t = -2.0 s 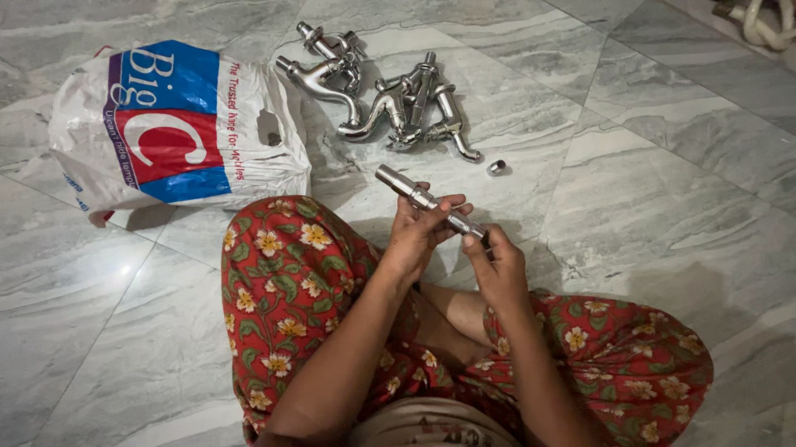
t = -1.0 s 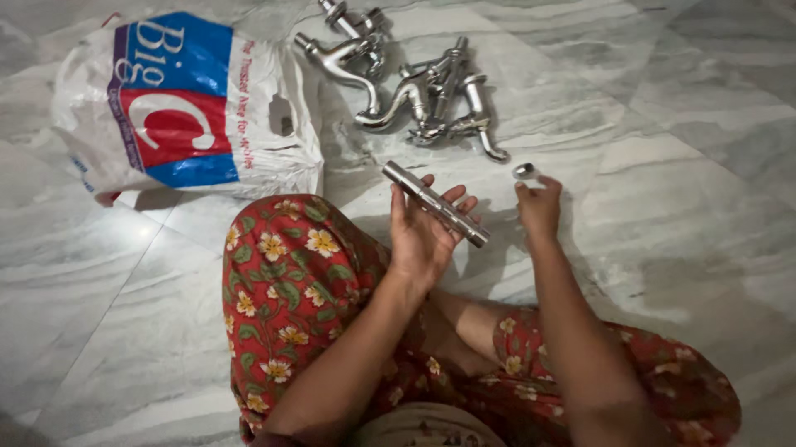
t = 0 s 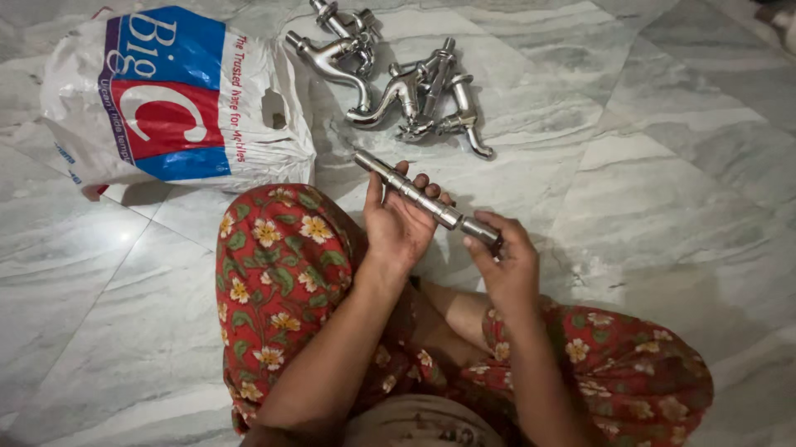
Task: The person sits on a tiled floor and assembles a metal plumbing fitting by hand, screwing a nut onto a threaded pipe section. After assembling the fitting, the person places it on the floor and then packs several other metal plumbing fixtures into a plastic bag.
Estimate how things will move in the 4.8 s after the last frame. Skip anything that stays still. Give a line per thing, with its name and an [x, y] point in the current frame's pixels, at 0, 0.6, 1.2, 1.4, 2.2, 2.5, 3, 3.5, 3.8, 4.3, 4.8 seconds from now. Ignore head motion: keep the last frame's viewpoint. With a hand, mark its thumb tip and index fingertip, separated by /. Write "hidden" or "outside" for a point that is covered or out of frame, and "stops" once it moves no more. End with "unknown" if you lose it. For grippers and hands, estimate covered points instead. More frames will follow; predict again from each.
small chrome threaded fitting: [480, 231] [370, 283] [421, 279] [414, 277] [444, 268] [438, 269] [439, 279] [446, 272] [439, 276] [440, 270] [439, 268]
right hand: [466, 238]/[478, 212] [449, 245]/[463, 222] [465, 234]/[449, 251] [467, 247]/[474, 230] [461, 258]/[472, 245] [474, 249]/[475, 246] [465, 269]/[475, 252] [487, 246]/[472, 256] [462, 263]/[474, 250] [487, 243]/[471, 254] [464, 248]/[456, 254]

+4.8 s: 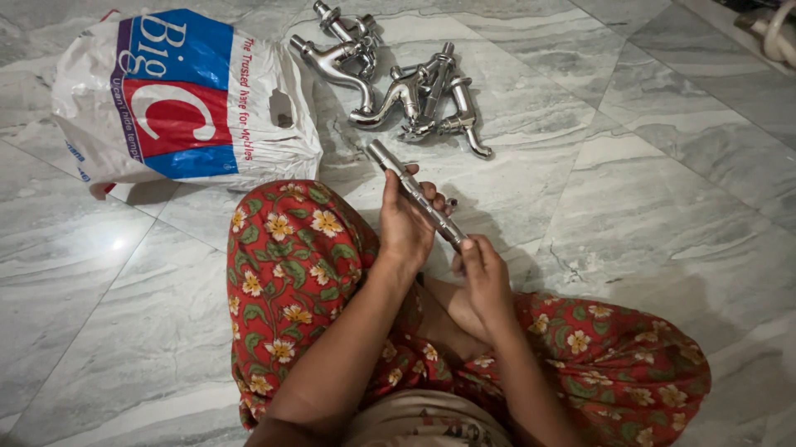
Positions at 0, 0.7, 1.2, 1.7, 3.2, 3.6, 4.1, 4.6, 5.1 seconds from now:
straight chrome pipe assembly: [418, 196] [425, 198] [432, 197] [458, 189] [477, 202] [479, 206] [403, 190] [412, 193] [415, 194]
small chrome threaded fitting: [460, 242] [466, 246] [450, 256] [471, 171] [491, 188] [494, 194] [450, 224] [458, 224] [458, 230]
small chrome threaded fitting: [450, 204] hidden hidden [498, 201] [505, 171] [511, 168] [500, 203] [477, 235] [475, 242]
left hand: [387, 171]/[417, 170] [379, 174]/[420, 163] [411, 177]/[434, 166] [451, 195]/[454, 181] [465, 210]/[472, 198] [468, 215]/[472, 201] [373, 175]/[392, 168] [379, 171]/[394, 165] [386, 169]/[399, 159]
right hand: [465, 240]/[457, 247] [487, 211]/[472, 217] [459, 202]/[455, 206] [519, 202]/[503, 189] [512, 189]/[515, 163] [517, 183]/[515, 160] [504, 215]/[504, 189] [463, 241]/[473, 220] [491, 226]/[472, 227]

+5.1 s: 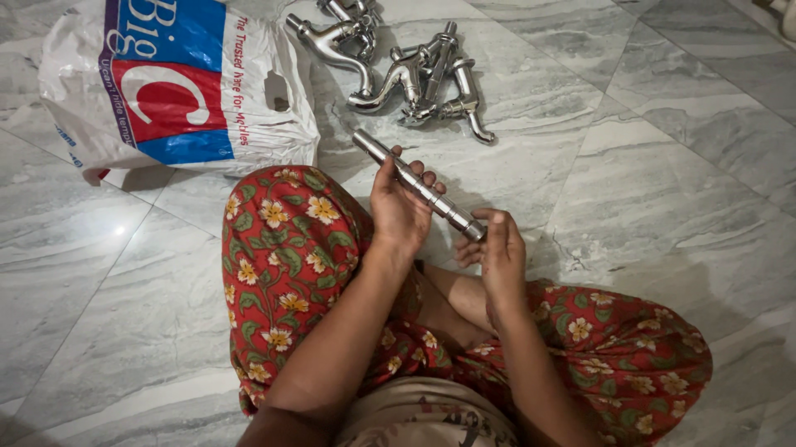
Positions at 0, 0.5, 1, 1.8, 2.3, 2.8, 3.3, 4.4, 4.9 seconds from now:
straight chrome pipe assembly: [417, 184] [411, 181] [469, 184] [483, 202] [491, 208] [496, 207] [491, 204] [446, 186] [435, 203]
small chrome threaded fitting: [459, 220] [451, 222] [478, 164] hidden hidden hidden hidden hidden hidden
small chrome threaded fitting: [476, 232] [476, 235] [528, 154] [534, 187] [541, 197] [547, 192] [535, 185] [440, 116] [421, 140]
left hand: [387, 159]/[401, 149] [386, 158]/[404, 149] [459, 188]/[474, 193] [478, 214]/[475, 195] [485, 220]/[482, 203] [485, 220]/[481, 201] [481, 216]/[478, 202] [433, 124]/[441, 119] [436, 142]/[436, 142]
right hand: [493, 216]/[474, 217] [485, 239]/[485, 229] [525, 170]/[519, 146] [513, 206]/[511, 179] [523, 216]/[520, 191] [532, 209]/[540, 173] [546, 190]/[542, 179] [442, 237]/[450, 223] [432, 248]/[445, 240]

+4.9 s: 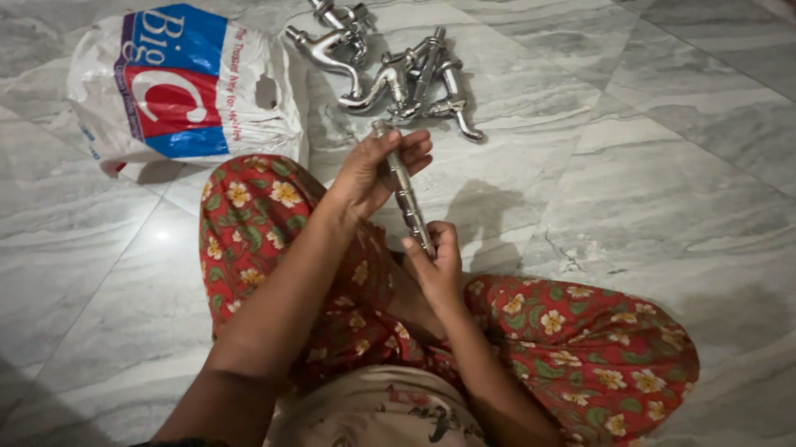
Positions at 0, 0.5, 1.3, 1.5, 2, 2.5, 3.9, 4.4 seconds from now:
small chrome threaded fitting: [383, 132] [397, 137] [405, 134] [405, 132] [404, 132] [408, 140] stops
left hand: [395, 133]/[400, 133] [396, 134]/[404, 135] [399, 131]/[417, 135] [389, 135]/[420, 136] [389, 131]/[412, 135] [400, 132]/[417, 137] [397, 138]/[423, 139] [391, 135]/[423, 134]
right hand: [408, 238]/[423, 231] [413, 242]/[426, 237] [419, 241]/[427, 239] stops

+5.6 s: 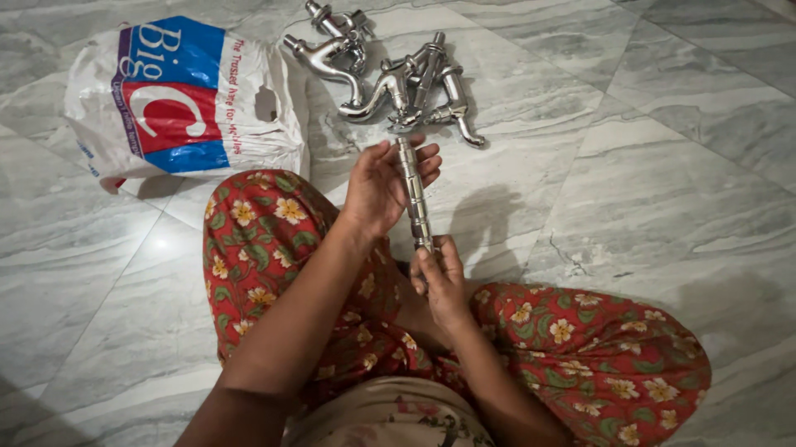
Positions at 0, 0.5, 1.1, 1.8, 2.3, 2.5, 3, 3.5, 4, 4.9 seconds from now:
straight chrome pipe assembly: [415, 207] [422, 210] [424, 217] [425, 220] [391, 212] [379, 215] [447, 174] [402, 143] [424, 146] [397, 169]
small chrome threaded fitting: [404, 149] [407, 149] [406, 152] [410, 153] [374, 138] [354, 147] [380, 196] [393, 224] [419, 232] hidden
left hand: [387, 143]/[416, 142] [401, 146]/[420, 147] [402, 146]/[419, 154] [405, 148]/[427, 153] [328, 131]/[422, 127] [321, 133]/[412, 119] [345, 154]/[433, 167] [398, 182]/[426, 225] [409, 175]/[449, 215] [328, 181]/[346, 170]
right hand: [423, 249]/[426, 250] [425, 248]/[427, 248] [435, 248]/[426, 251] [447, 253]/[420, 260] [470, 230]/[408, 224] [458, 258]/[420, 232] [531, 150]/[535, 132] [490, 48]/[427, 66] [474, 118]/[441, 103] [383, 144]/[388, 124]

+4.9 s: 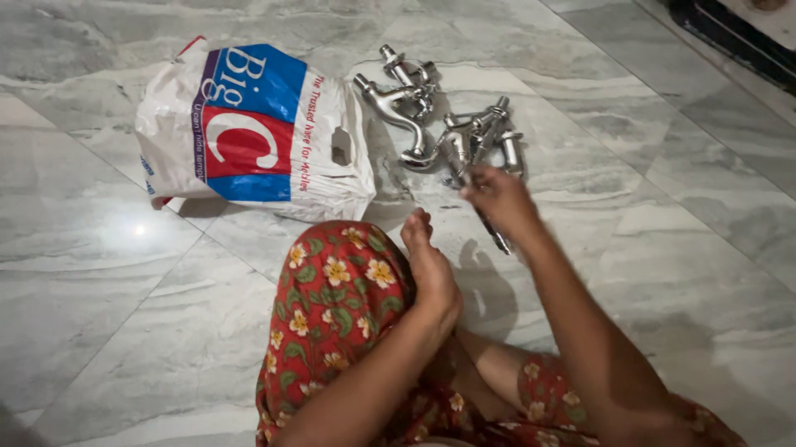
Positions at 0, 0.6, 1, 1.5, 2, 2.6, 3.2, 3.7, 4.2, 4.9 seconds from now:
straight chrome pipe assembly: [488, 222] [442, 195] [442, 193] [451, 195] [456, 196] [458, 198] [448, 236] stops
Big C plastic bag: [254, 130] [254, 130] [254, 130] [254, 130] [254, 130] [254, 130] [212, 126] [300, 130] [400, 132] [222, 204]
left hand: [411, 222]/[420, 209] [390, 220]/[413, 206] [393, 219]/[417, 209] [401, 211]/[423, 201] [404, 210]/[422, 203] [414, 194]/[424, 189] [360, 177]/[324, 145] [337, 151]/[338, 100] [316, 180]/[258, 120] [256, 239]/[222, 194]
right hand: [461, 190]/[465, 170] [431, 207]/[429, 186] [431, 206]/[429, 184] [458, 226]/[465, 202] [453, 221]/[463, 196] [462, 233]/[475, 208] [482, 283]/[514, 259] [461, 290]/[493, 263] [402, 291]/[426, 273] [380, 316]/[392, 293]

